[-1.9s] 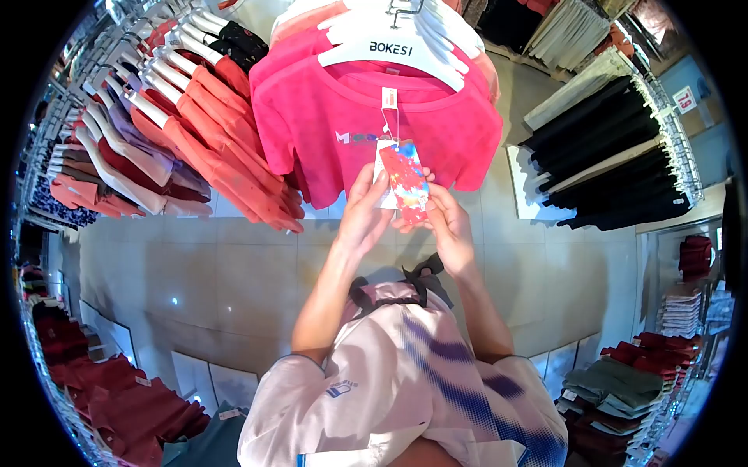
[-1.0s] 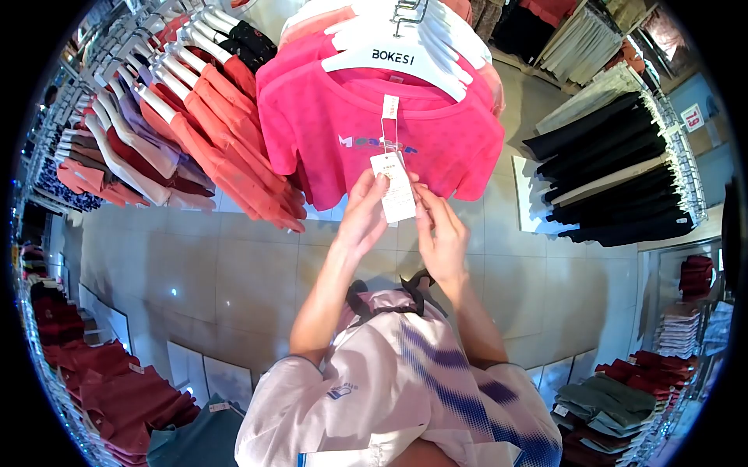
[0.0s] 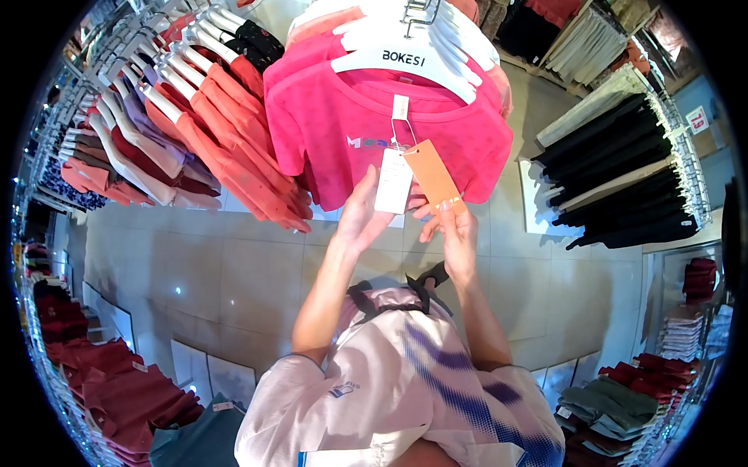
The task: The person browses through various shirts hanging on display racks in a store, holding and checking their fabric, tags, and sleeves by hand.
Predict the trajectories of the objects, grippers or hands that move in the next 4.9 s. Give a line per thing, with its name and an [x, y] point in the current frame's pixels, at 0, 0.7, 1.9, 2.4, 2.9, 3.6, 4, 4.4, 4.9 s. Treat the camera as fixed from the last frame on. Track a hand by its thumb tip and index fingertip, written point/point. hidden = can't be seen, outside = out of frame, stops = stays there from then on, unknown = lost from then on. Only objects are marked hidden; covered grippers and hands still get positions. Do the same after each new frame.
bunch of paper hang tags: [413, 179] [416, 173] [409, 175] [421, 168] [415, 177] [415, 178] [413, 178] [411, 178] [428, 96]
left hand: [371, 162]/[409, 165] [381, 162]/[409, 161] [385, 163]/[402, 157] [416, 178]/[408, 162] [405, 177]/[407, 171] [405, 179]/[408, 174] [405, 179]/[406, 172] [400, 188]/[401, 181] [389, 137]/[383, 125]
right hand: [449, 199]/[426, 200] [452, 193]/[433, 191] [421, 208]/[431, 172] [415, 197]/[418, 182] [419, 197]/[411, 189] [421, 195]/[412, 190] [425, 177]/[421, 175] [428, 166]/[427, 161] [450, 98]/[448, 90]

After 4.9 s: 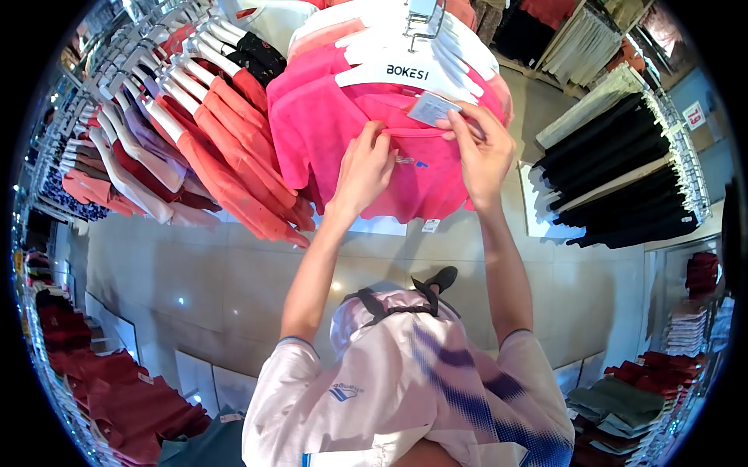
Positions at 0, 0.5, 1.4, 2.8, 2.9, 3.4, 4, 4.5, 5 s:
pink T-shirt on white hanger: [392, 149] [393, 158] [403, 166] [459, 182] [458, 183] [454, 182] [438, 170] [433, 167] [425, 168]
left hand: [395, 151]/[388, 139] [387, 154]/[384, 150] [412, 246]/[406, 236] [495, 285]/[491, 283] [492, 283]/[486, 283] [461, 253]/[465, 253] [456, 244]/[457, 244] [452, 234]/[451, 236] [454, 240]/[461, 241]
right hand: [455, 112]/[453, 105] [483, 168]/[490, 161] [447, 213]/[439, 211] [497, 224]/[485, 219] [493, 217]/[486, 215] [488, 249]/[487, 243] [479, 232]/[475, 228] [479, 231]/[471, 222] [472, 242]/[468, 227]

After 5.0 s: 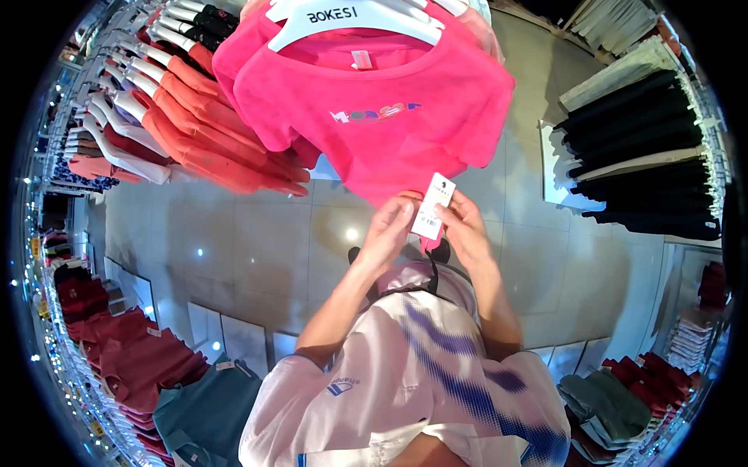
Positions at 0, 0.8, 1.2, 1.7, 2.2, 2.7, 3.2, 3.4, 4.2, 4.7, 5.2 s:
pink T-shirt on white hanger: [378, 119] [380, 133] [377, 130] [376, 133] [370, 136] [366, 133] [347, 135] [338, 132] [343, 175] [358, 323] [356, 322]
left hand: [408, 204]/[416, 206] [398, 202]/[395, 209] [401, 161]/[393, 187] [419, 198]/[398, 200] [322, 205]/[325, 195] [286, 206]/[287, 200] [328, 198]/[321, 200] [323, 191]/[319, 200] [376, 233]/[346, 188] [313, 344]/[285, 310] [125, 440]/[95, 430]
right hand: [435, 207]/[434, 188] [470, 189]/[452, 177] [454, 196]/[438, 188] [423, 207]/[429, 199] [492, 156]/[475, 151] [498, 154]/[477, 159] [462, 84]/[479, 55] [419, 96]/[432, 58] [412, 231]/[424, 210] [443, 253]/[457, 195] [489, 191]/[469, 170]

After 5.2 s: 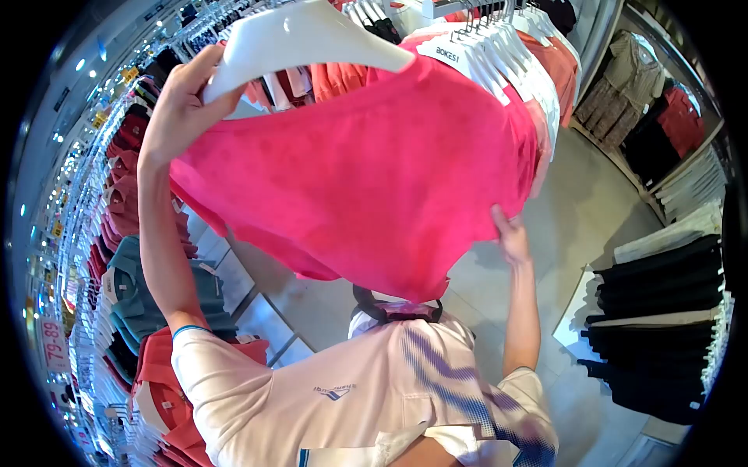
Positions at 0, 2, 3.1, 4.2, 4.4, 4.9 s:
pink T-shirt on white hanger: [362, 181] hidden [440, 246] [422, 227] [428, 225] [414, 217]

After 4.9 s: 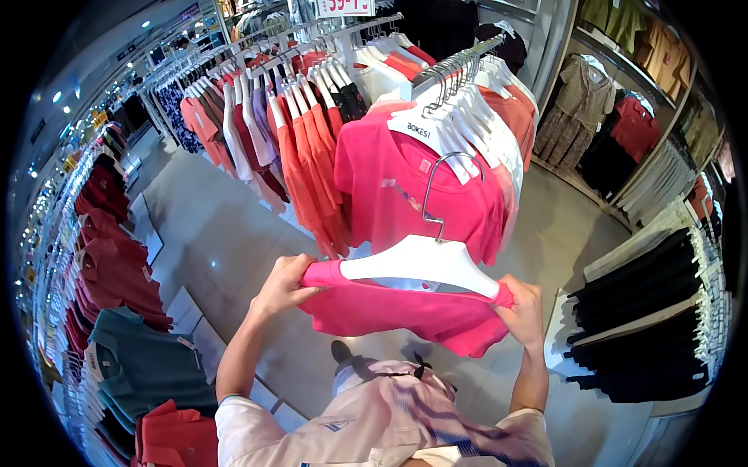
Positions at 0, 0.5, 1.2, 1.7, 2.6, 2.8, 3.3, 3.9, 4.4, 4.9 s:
pink T-shirt on white hanger: [404, 308] [383, 303] [347, 297] [378, 232] [401, 226] [400, 227] [385, 221] [385, 215] [364, 203] [347, 199]
left hand: [322, 287]/[316, 265] [314, 310]/[307, 286] [375, 305]/[365, 300] [447, 227]/[432, 230] [349, 260]/[341, 258] [332, 208]/[316, 201] [314, 217]/[315, 217] [318, 208]/[317, 212] [313, 220]/[321, 218] [301, 207]/[309, 203]
right hand: [490, 299]/[498, 289] [463, 284]/[467, 272] [403, 266]/[416, 228] [444, 271]/[463, 249] [472, 204]/[478, 190] [476, 199]/[478, 187] [487, 184]/[489, 173] [484, 183]/[492, 174] [439, 191]/[459, 177] [325, 218]/[325, 214]

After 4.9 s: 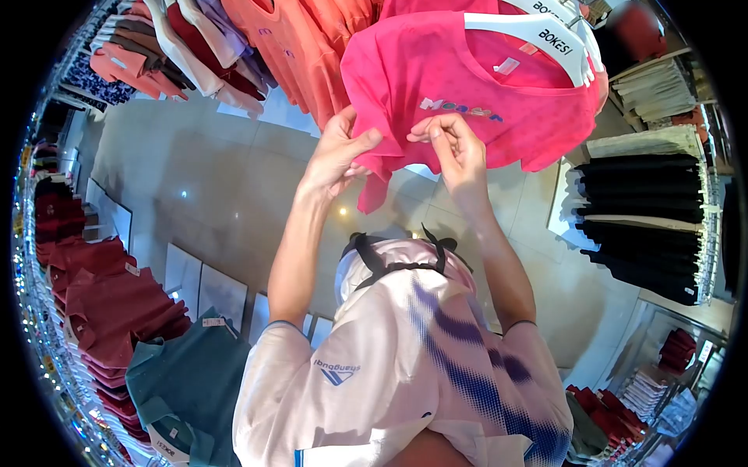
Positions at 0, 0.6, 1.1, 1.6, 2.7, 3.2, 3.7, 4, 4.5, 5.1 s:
pink T-shirt on white hanger: [467, 105] [467, 115] [467, 126] [462, 124] [456, 117] [474, 127] [481, 126] [470, 126] [488, 127] [496, 131]
left hand: [382, 123]/[382, 110] [358, 135]/[356, 123] [361, 124]/[363, 118] [367, 118]/[376, 108] [405, 213]/[405, 206] [420, 194]/[411, 182] [437, 206]/[426, 198] [408, 212]/[400, 221] [464, 206]/[455, 188] [487, 171]/[481, 179]
right hand: [424, 135]/[423, 128] [414, 132]/[401, 132] [427, 117]/[409, 119] [426, 179]/[425, 157] [414, 218]/[412, 192] [444, 237]/[443, 219] [462, 227]/[458, 217] [478, 187]/[472, 183] [473, 185]/[461, 183] [483, 205]/[491, 190]

